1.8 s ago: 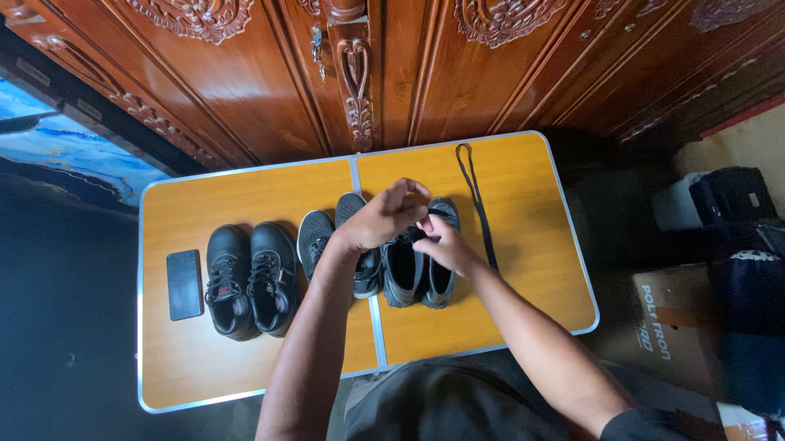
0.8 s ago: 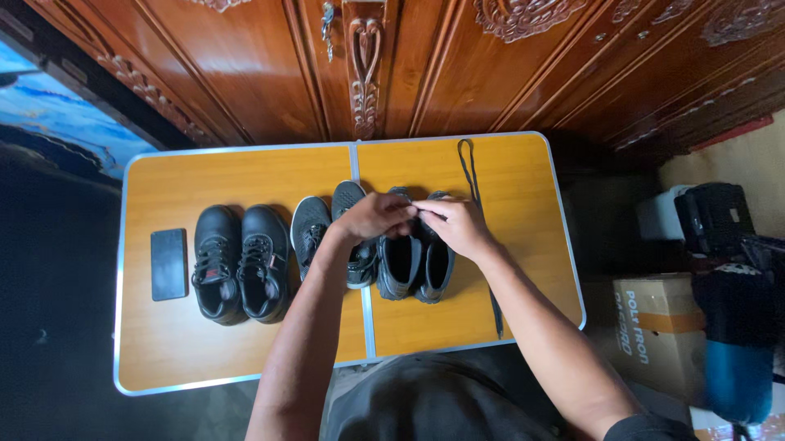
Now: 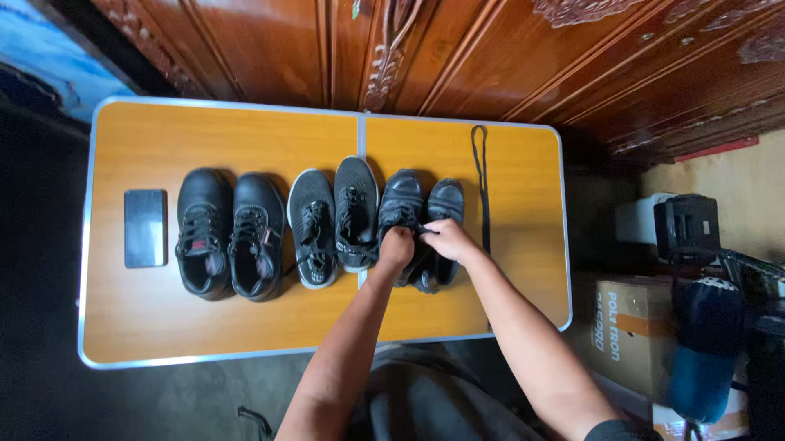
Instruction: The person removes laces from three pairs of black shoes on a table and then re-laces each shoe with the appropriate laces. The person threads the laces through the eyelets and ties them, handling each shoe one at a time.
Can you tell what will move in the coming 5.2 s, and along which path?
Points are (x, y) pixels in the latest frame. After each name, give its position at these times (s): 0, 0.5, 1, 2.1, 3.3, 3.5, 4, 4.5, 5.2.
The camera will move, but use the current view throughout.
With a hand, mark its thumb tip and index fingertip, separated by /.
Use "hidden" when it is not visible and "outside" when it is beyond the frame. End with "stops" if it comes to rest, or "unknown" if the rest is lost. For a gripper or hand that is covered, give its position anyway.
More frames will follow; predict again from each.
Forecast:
worn black sneaker: (400, 220) (401, 224) (400, 224) (400, 232) (411, 225) (407, 223) (421, 228) (404, 226) (398, 231)
black shoelace: (418, 228) (418, 231) (418, 232) (431, 220) (482, 208) (524, 204) (522, 220) (458, 233) (394, 229)
left hand: (407, 230)/(409, 234) (410, 231)/(410, 234) (411, 232)/(408, 239) (416, 217)/(412, 217) (408, 201)/(410, 184) (394, 216)/(385, 201) (410, 230)/(396, 214) (397, 234)/(383, 224) (383, 240)/(379, 228)
right hand: (422, 239)/(421, 233) (429, 240)/(423, 232) (427, 241)/(421, 232) (446, 217)/(444, 220) (540, 197)/(534, 199) (610, 182)/(604, 180) (589, 174)/(576, 177) (483, 208)/(473, 204) (403, 227)/(402, 223)

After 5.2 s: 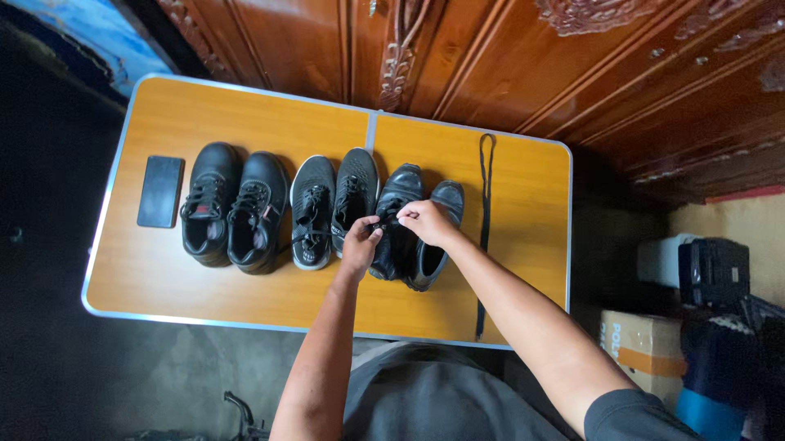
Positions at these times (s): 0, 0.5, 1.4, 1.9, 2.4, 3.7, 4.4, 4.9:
right hand: (400, 219)/(399, 216) (389, 211)/(386, 212) (390, 228)/(392, 231) (386, 225)/(390, 221) (390, 219)/(391, 220) (396, 199)/(393, 196) (389, 221)/(389, 221) (392, 224)/(390, 224)

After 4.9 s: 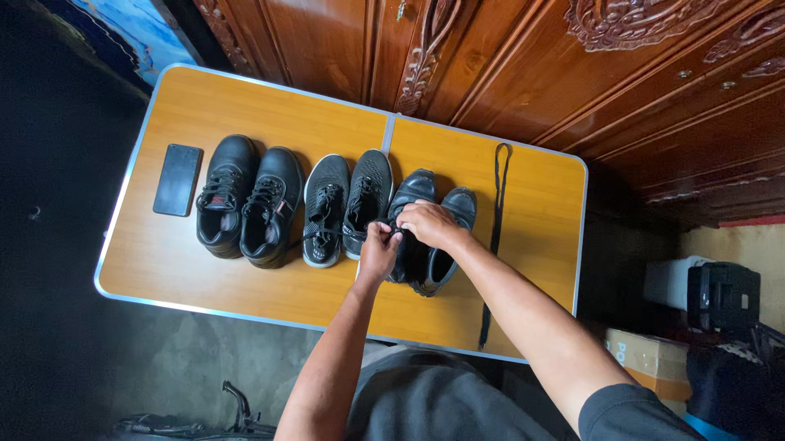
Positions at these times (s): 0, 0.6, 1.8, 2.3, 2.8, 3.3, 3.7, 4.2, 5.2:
worn black sneaker: (408, 229) (411, 228) (413, 229) (428, 218) (424, 226) (424, 229) (420, 224) (409, 219) (407, 212)
black shoelace: (396, 227) (397, 224) (405, 228) (431, 229) (474, 253) (495, 217) (443, 212) (418, 215) (448, 164)
left hand: (400, 235)/(387, 231) (402, 243)/(391, 229) (404, 237)/(402, 230) (430, 233)/(425, 229) (426, 242)/(412, 242) (428, 263)/(422, 242) (404, 237)/(393, 229) (417, 285)/(417, 256) (417, 250)/(419, 238)
right hand: (403, 226)/(402, 226) (399, 222)/(399, 214) (404, 224)/(403, 219) (425, 240)/(430, 236) (525, 232)/(499, 254) (532, 197)/(545, 184) (448, 217)/(450, 203) (400, 226)/(399, 215) (455, 134)/(446, 140)

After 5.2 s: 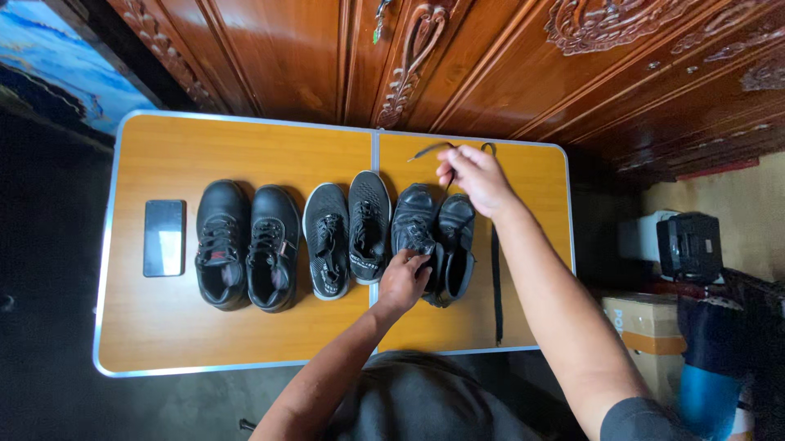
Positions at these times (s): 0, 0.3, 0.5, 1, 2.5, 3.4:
black shoelace: (449, 184) (452, 182) (437, 183) (403, 195) (422, 245) (426, 242)
left hand: (427, 270)/(428, 257) (428, 265)/(429, 259) (429, 261)/(427, 254) (402, 186)/(406, 176) (420, 255)/(417, 254) (424, 246)/(419, 241)
right hand: (452, 153)/(443, 160) (465, 136)/(452, 141) (437, 151)/(425, 157) (403, 186)/(395, 182) (428, 250)/(424, 236) (428, 252)/(424, 236)

